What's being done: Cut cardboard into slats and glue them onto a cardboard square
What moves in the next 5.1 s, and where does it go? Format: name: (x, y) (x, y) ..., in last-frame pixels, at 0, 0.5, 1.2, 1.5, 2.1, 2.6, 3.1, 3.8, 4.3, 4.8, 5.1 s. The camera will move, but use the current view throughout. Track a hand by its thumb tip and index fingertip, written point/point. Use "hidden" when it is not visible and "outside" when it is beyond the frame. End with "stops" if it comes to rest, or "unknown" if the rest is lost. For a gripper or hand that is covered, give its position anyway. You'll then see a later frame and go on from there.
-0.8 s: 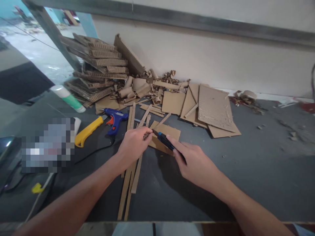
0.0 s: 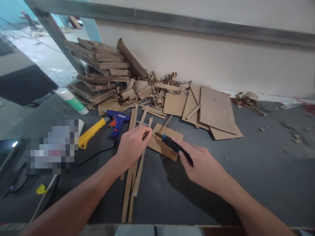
blue and black utility knife: (172, 144) (190, 124) (191, 123) (192, 124) (197, 120) (190, 126) (191, 126) (187, 125) (190, 123) (197, 119) (188, 109)
cardboard square: (166, 142) (166, 142) (177, 146) stops
bunch of short corrugated slats: (146, 134) (147, 133) (158, 148) (145, 131) (145, 123) (144, 115) (150, 114) (159, 112) (163, 114) (166, 134) (164, 134)
long corrugated cardboard strip: (142, 159) (142, 159) (142, 159) (142, 159) (141, 157) (142, 146) (152, 141) (167, 134) (178, 131) (181, 129) (174, 118)
left hand: (149, 131)/(150, 132) (152, 132)/(151, 129) (164, 152)/(161, 149) (151, 132)/(150, 131) (151, 133)/(146, 132) (154, 122)/(140, 123) unknown
right hand: (182, 153)/(172, 140) (196, 130)/(193, 123) (189, 132)/(192, 127) (193, 131)/(194, 125) (195, 125)/(197, 126) (191, 131)/(193, 128) (191, 131)/(193, 129) (173, 146)/(181, 140) (176, 140)/(183, 138) (180, 132)/(186, 132) (173, 124)/(179, 124)

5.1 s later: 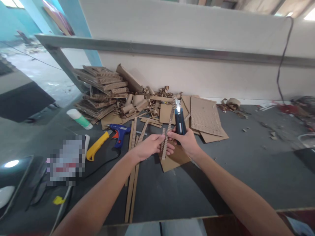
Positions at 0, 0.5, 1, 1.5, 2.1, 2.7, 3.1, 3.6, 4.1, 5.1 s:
blue and black utility knife: (180, 121) (182, 124) (182, 125) (181, 125) (182, 125) (185, 125) (185, 125) (186, 124) (194, 121) (200, 122)
bunch of short corrugated slats: (162, 142) (164, 146) (163, 149) (164, 151) (164, 152) (164, 152) (164, 153) (165, 152) (165, 145) (162, 140)
long corrugated cardboard strip: (169, 129) (170, 132) (169, 134) (170, 135) (171, 134) (172, 133) (173, 133) (175, 133) (180, 130) (184, 128)
left hand: (170, 136)/(174, 143) (172, 141)/(174, 144) (172, 140)/(174, 146) (172, 142)/(173, 148) (174, 142)/(174, 148) (173, 140)/(174, 146) (174, 142)/(177, 149) (175, 141)/(174, 139) (177, 152)/(175, 142) (169, 138)/(169, 136)
right hand: (169, 133)/(174, 132) (169, 137)/(175, 136) (169, 137)/(175, 136) (169, 137)/(174, 136) (171, 137)/(173, 134) (172, 136)/(175, 132) (172, 137)/(176, 133) (174, 136)/(177, 133) (181, 130)/(185, 127) (187, 126)/(191, 128)

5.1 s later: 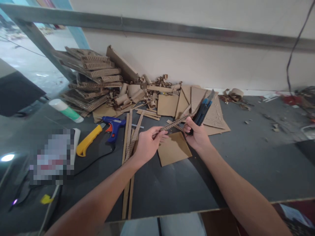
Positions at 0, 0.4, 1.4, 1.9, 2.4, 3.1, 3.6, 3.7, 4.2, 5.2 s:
blue and black utility knife: (201, 113) (201, 113) (185, 119) (186, 118) (186, 118) (179, 119) (171, 127) (171, 127) (171, 128) (170, 130)
bunch of short corrugated slats: (158, 133) (158, 134) (163, 138) (164, 139) (163, 140) (152, 130) (149, 128) (149, 127) (149, 126) (146, 126)
long corrugated cardboard strip: (183, 120) (183, 120) (177, 120) (180, 120) (179, 119) (160, 112) (157, 111) (157, 110) (157, 108) (162, 112)
left hand: (166, 131)/(166, 129) (165, 131)/(165, 130) (172, 141)/(170, 133) (170, 139)/(167, 139) (170, 138)/(169, 135) (156, 128)/(154, 129) (152, 126)/(151, 126) (152, 126)/(151, 125) (152, 125)/(151, 124) (152, 124)/(151, 127)
right hand: (186, 118)/(191, 120) (186, 119)/(191, 119) (171, 133)/(175, 131) (173, 131)/(176, 127) (172, 132)/(175, 128) (178, 127)/(177, 124) (172, 132)/(170, 124) stops

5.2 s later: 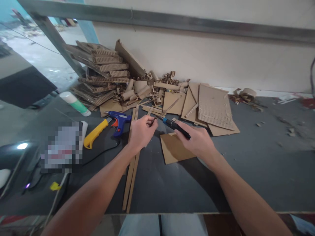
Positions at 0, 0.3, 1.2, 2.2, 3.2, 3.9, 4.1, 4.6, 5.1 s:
blue and black utility knife: (176, 127) (174, 130) (171, 131) (170, 131) (169, 131) (169, 129) (171, 129) (169, 129) (168, 130)
long corrugated cardboard strip: (168, 109) (167, 108) (182, 120) stops
right hand: (178, 131)/(175, 124) (176, 133)/(175, 127) (174, 135)/(173, 130) (173, 136)/(172, 130) (171, 136)/(169, 132) (171, 134)/(169, 129) (172, 133)/(170, 127) (172, 134)/(171, 130) (170, 135)/(169, 130)

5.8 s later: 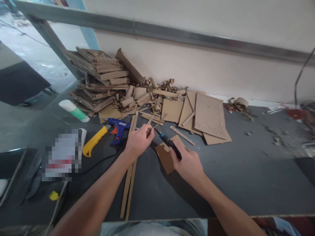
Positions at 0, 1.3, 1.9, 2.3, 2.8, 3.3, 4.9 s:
blue and black utility knife: (169, 144) (188, 143) (185, 138) (186, 137) (186, 136) (184, 139) (189, 139)
bunch of short corrugated slats: (149, 132) hidden hidden hidden hidden hidden (154, 140)
long corrugated cardboard strip: (150, 121) (150, 121) (150, 121) (150, 121) (150, 121) (150, 121) (168, 131)
short cardboard strip: hidden hidden (163, 175) (159, 169) (165, 174) (167, 170) (167, 170)
left hand: (150, 129)/(149, 130) (170, 171)/(168, 171) (176, 181)/(171, 179) (170, 171)/(167, 170) (171, 180)/(179, 174) (171, 183)/(175, 170) (170, 141)/(158, 147)
right hand: (172, 150)/(170, 146) (186, 133)/(182, 130) (184, 144)/(187, 136) (187, 143)/(187, 135) (186, 142)/(186, 133) (184, 143)/(184, 135) (181, 132)/(181, 132)

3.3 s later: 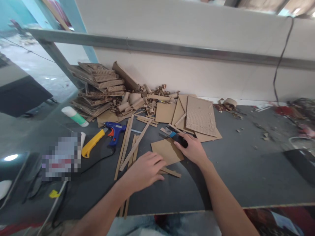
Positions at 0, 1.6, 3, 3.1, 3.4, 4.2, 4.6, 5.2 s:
blue and black utility knife: (177, 138) (177, 135) (182, 113) (182, 114) (180, 116) (176, 118) (179, 117) (171, 119)
bunch of short corrugated slats: hidden (146, 137) (161, 137) (161, 137) (158, 136) (158, 137) (155, 134) (154, 133)
long corrugated cardboard strip: (136, 145) (160, 130) (173, 117) (173, 118) (167, 119) (171, 115) (169, 113) (169, 109)
left hand: (164, 178)/(168, 166) (160, 138)/(150, 144) (172, 128)/(168, 139) (171, 128)/(167, 141) (168, 123)/(164, 137) (168, 124)/(163, 138) (164, 121)/(157, 135) (158, 123)/(151, 138)
right hand: (177, 142)/(177, 135) (169, 129)/(171, 130) (174, 105)/(179, 109) (174, 106)/(178, 109) (171, 109)/(176, 111) (168, 111)/(173, 114) (171, 110)/(172, 113) (166, 116)/(165, 114)

